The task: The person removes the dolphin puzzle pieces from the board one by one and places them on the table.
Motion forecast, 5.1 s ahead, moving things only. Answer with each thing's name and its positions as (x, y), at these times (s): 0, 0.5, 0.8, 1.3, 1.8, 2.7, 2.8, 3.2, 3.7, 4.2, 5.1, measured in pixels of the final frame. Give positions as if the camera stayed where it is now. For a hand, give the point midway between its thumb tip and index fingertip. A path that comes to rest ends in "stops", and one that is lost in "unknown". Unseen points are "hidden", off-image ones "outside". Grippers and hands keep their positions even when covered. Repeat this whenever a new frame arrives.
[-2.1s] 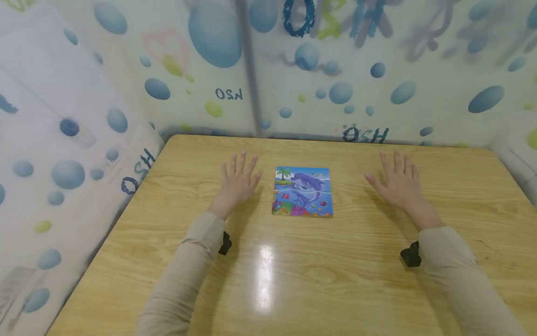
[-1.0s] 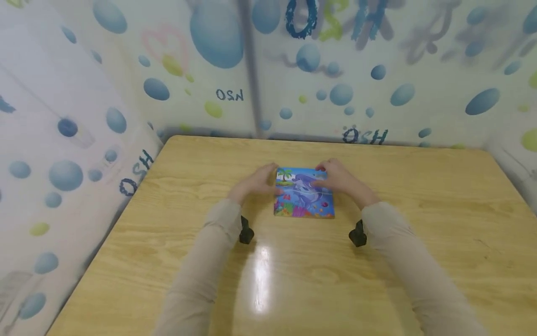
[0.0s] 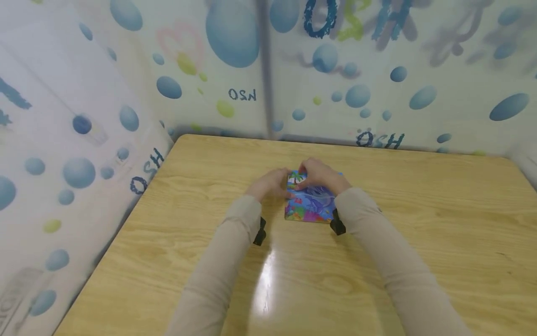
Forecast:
palm tree corner puzzle piece: (296, 178) (295, 179) (295, 178) (296, 178) (296, 178) (347, 176) (352, 178) (359, 181) stops
right hand: (294, 180) (294, 182) (293, 181) (292, 180) (296, 173) (343, 172) (348, 172) (356, 176) (355, 176) (332, 173) (312, 180)

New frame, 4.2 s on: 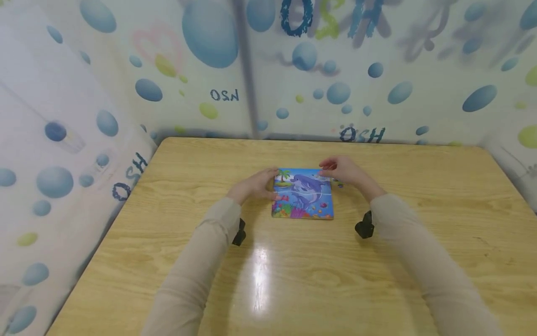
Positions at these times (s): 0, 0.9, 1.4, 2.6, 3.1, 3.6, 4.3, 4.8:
dolphin head edge puzzle piece: (302, 175) (300, 175) (300, 174) (322, 169) (357, 171) (363, 177) stops
right hand: (316, 170) (297, 177) (297, 177) (323, 166) (358, 168) (363, 173) (362, 167) (324, 169)

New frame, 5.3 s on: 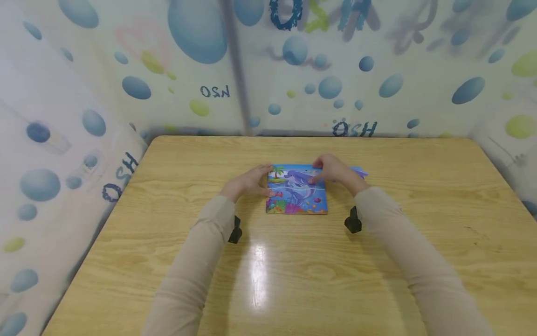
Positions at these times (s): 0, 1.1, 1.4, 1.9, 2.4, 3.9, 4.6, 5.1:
blue sky corner puzzle piece: (316, 172) (312, 170) (312, 167) (340, 161) (376, 166) hidden (378, 172) (378, 172)
right hand: (307, 173) (308, 169) (310, 164) (341, 158) (375, 161) (343, 159) (296, 168) (274, 179)

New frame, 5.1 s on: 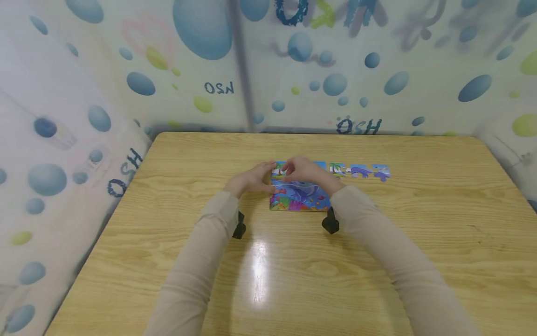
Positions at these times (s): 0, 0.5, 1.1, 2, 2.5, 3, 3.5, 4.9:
shore and water edge puzzle piece: (280, 185) (279, 184) (279, 181) (305, 177) (337, 178) (340, 185) (340, 186) hidden
right hand: (277, 177) (275, 184) (275, 181) (303, 168) (338, 173) (339, 180) (341, 177) (294, 180)

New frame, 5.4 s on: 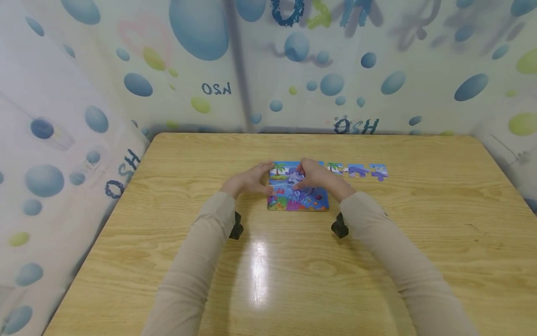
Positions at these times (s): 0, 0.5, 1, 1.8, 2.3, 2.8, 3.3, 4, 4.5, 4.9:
dolphin body puzzle piece: (296, 182) (294, 177) (308, 178) (354, 182) (361, 188) stops
right hand: (291, 179) (290, 174) (302, 173) (353, 178) (361, 184) (359, 179) (330, 174) (301, 179) stops

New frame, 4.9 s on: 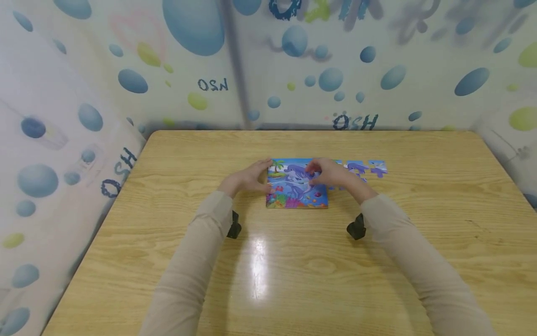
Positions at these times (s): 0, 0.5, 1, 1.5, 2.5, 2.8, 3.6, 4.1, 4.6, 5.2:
dolphin back edge puzzle piece: (310, 180) (314, 177) (339, 176) (373, 176) (383, 187) stops
right hand: (303, 177) (309, 175) (335, 172) (369, 172) (384, 180) (381, 176) (316, 172) (287, 182) (274, 190) (273, 195)

